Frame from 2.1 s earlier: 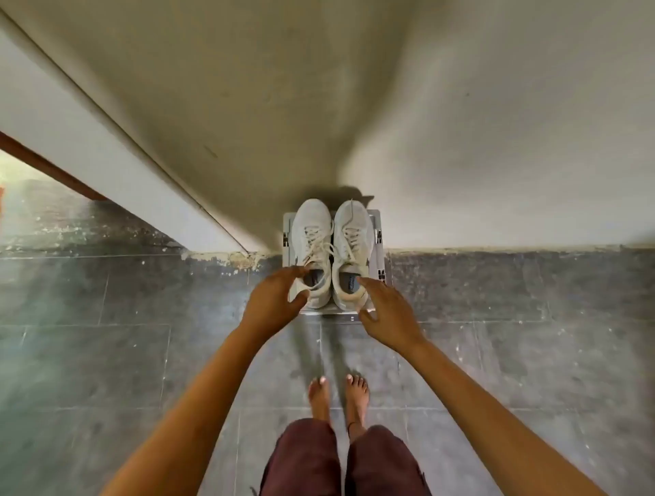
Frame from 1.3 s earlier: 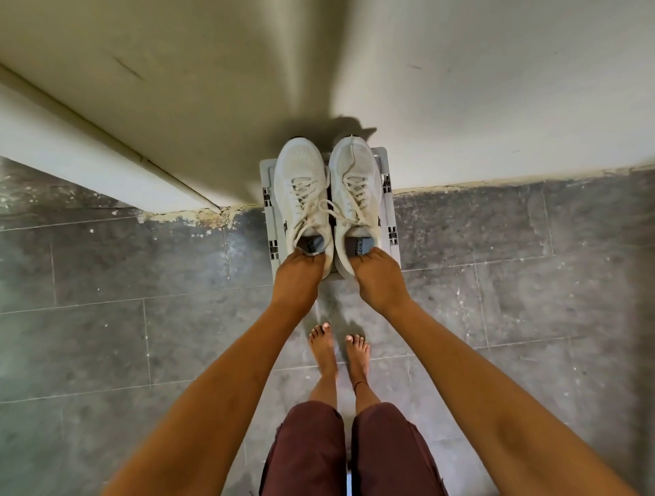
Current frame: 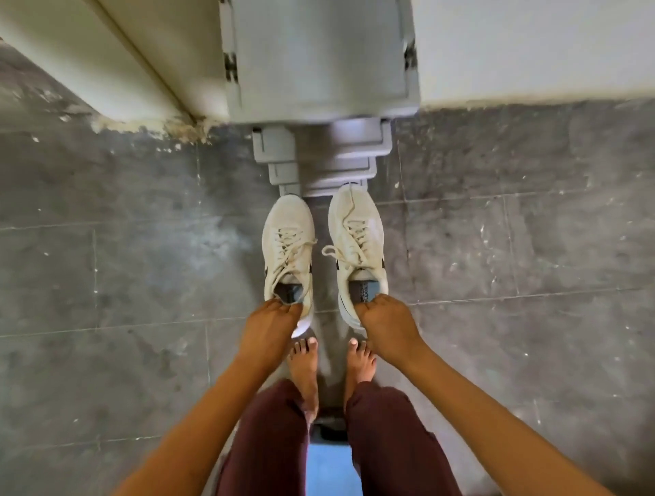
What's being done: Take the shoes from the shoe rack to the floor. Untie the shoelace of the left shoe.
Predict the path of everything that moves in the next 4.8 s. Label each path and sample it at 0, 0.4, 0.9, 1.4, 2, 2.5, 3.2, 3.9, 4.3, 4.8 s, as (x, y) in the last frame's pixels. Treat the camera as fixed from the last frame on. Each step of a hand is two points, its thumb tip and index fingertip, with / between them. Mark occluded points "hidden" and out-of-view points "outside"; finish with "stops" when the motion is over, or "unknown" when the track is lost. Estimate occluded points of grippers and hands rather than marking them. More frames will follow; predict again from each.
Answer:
white sneaker: (289, 258) (300, 256) (299, 273) (301, 292) (298, 281) stops
white sneaker: (357, 254) (340, 254) (337, 276) (338, 293) (330, 293) stops
left hand: (279, 349)/(291, 325) (293, 316)/(300, 299) (298, 309)/(302, 300) (304, 321)/(306, 304) (285, 281)/(288, 273) (296, 278)/(294, 276) (276, 275)/(278, 277) (293, 289)/(283, 282) (292, 287)/(284, 284) (295, 286)/(298, 275)
right hand: (376, 334)/(366, 318) (350, 309)/(345, 296) (345, 313)/(340, 305) (336, 321)/(332, 302) (318, 293)/(311, 276) (306, 288)/(301, 273) (323, 265)/(327, 257) (303, 286)/(293, 275) (305, 285)/(297, 274) (306, 291)/(302, 267)

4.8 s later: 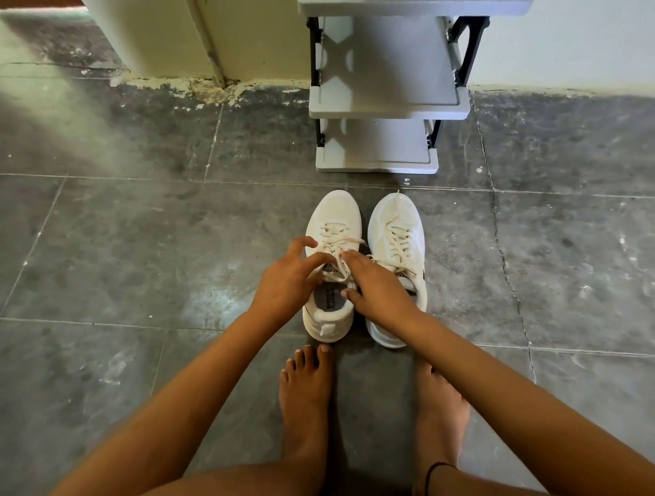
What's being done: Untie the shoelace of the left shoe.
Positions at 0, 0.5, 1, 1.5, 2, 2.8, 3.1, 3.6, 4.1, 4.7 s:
left hand: (324, 274)/(331, 258) (336, 253)/(335, 260) (327, 270)/(331, 260) (338, 224)/(340, 229) (329, 265)/(326, 256) (324, 268)/(325, 267) (318, 283)/(324, 265) (325, 282)/(320, 279) (327, 287)/(325, 287) (318, 291)/(318, 281)
right hand: (341, 286)/(340, 246) (348, 280)/(343, 245) (345, 281)/(343, 247) (347, 278)/(341, 246) (348, 278)/(342, 245) (349, 282)/(343, 246) (349, 279)/(344, 245) stops

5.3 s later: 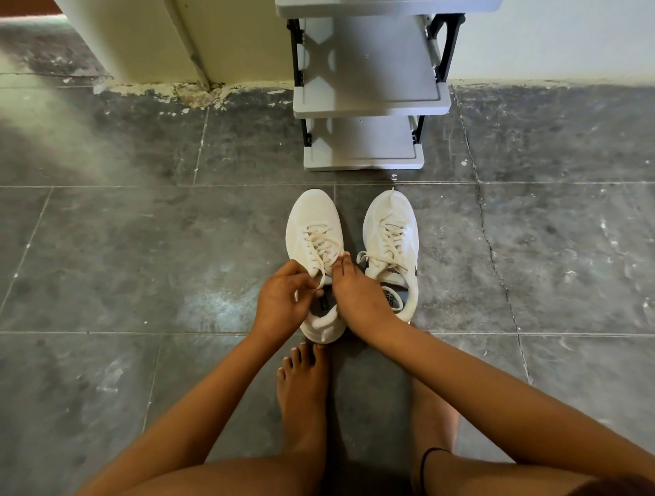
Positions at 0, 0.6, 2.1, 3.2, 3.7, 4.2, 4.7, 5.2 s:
white shoelace: (319, 255) (315, 234) (313, 250) (311, 252) (310, 257) (307, 252) (300, 247) (307, 255)
left hand: (317, 289)/(314, 288) (304, 217)/(301, 201) (313, 277)/(305, 268) (310, 272)/(293, 279) (313, 276)/(298, 274) (314, 278)/(294, 282) (312, 270)/(302, 269) (305, 273)/(301, 272)
right hand: (343, 277)/(338, 247) (336, 275)/(332, 247) (329, 279)/(324, 277) (326, 281)/(323, 269) (321, 274)/(318, 257) (282, 202)/(284, 205) (306, 265)/(306, 266) (321, 281)/(323, 275)

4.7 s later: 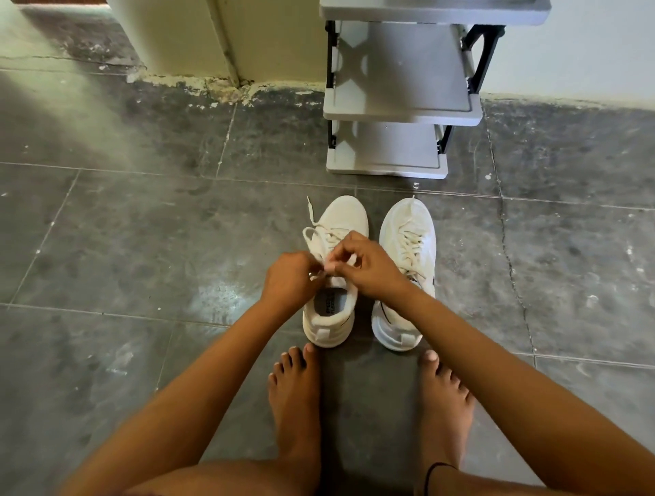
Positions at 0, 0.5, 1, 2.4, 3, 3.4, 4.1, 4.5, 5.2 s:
white shoelace: (322, 246) (326, 255) (333, 251) (335, 252) (331, 248) (331, 252) (338, 251) stops
left hand: (330, 271)/(320, 269) (323, 273)/(319, 272) (324, 266)/(319, 267) (325, 267)/(318, 263) (324, 266)/(318, 265) (323, 266)/(318, 264) (322, 257)/(308, 265) (324, 259)/(324, 246) (334, 262)/(334, 251)
right hand: (326, 265)/(326, 265) (339, 283)/(341, 276) (340, 273)/(337, 261) (348, 277)/(352, 273) (326, 256)/(327, 258) (336, 278)/(337, 267) (355, 267)/(361, 247) (351, 272)/(350, 249) (352, 279)/(352, 247)

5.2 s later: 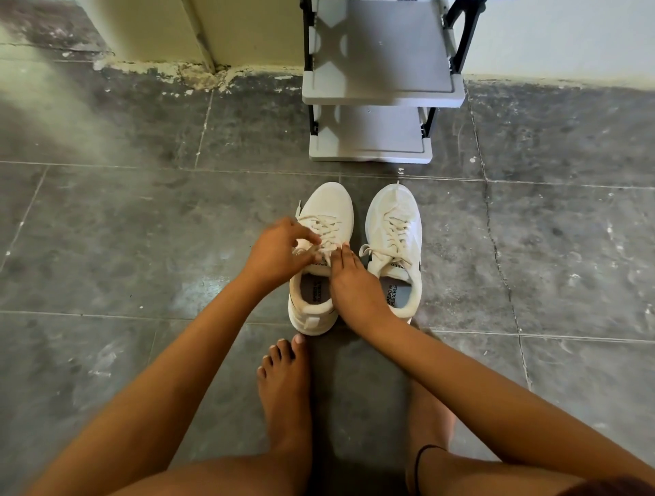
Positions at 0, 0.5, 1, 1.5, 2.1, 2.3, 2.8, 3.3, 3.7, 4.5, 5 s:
left hand: (318, 252)/(318, 241) (321, 230)/(320, 230) (323, 246)/(320, 243) (315, 252)/(313, 245) (318, 252)/(320, 242) (326, 246)/(321, 242) (314, 255)/(314, 247) (316, 204)/(307, 187) (313, 249)/(298, 251) (309, 260)/(304, 255) (311, 260)/(308, 256)
right hand: (338, 268)/(337, 236) (334, 271)/(333, 237) (337, 270)/(334, 237) (338, 270)/(334, 237) (336, 268)/(334, 236) (338, 269)/(334, 237) (336, 269)/(333, 237) (336, 270)/(333, 238) (330, 262)/(334, 238) (329, 257)/(325, 243) (320, 250)/(322, 241)

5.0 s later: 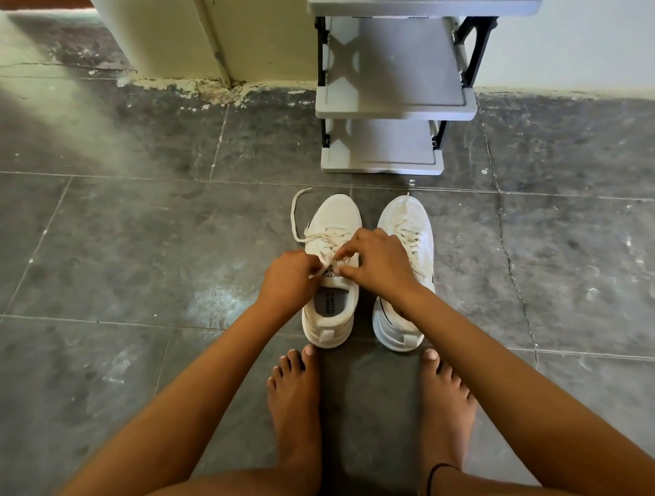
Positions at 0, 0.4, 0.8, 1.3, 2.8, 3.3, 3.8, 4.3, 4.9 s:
left hand: (321, 271)/(318, 267) (322, 271)/(320, 269) (318, 271)/(312, 271) (323, 268)/(316, 268) (328, 273)/(320, 266) (328, 271)/(319, 269) (326, 272)/(318, 269) (324, 270)/(320, 269) (311, 266)/(301, 269)
right hand: (331, 261)/(333, 252) (320, 240)/(320, 241) (335, 260)/(334, 250) (335, 273)/(331, 254) (336, 266)/(337, 259) (337, 267)/(348, 249) (345, 263)/(353, 258) (317, 242)/(314, 244) (353, 269)/(351, 244)

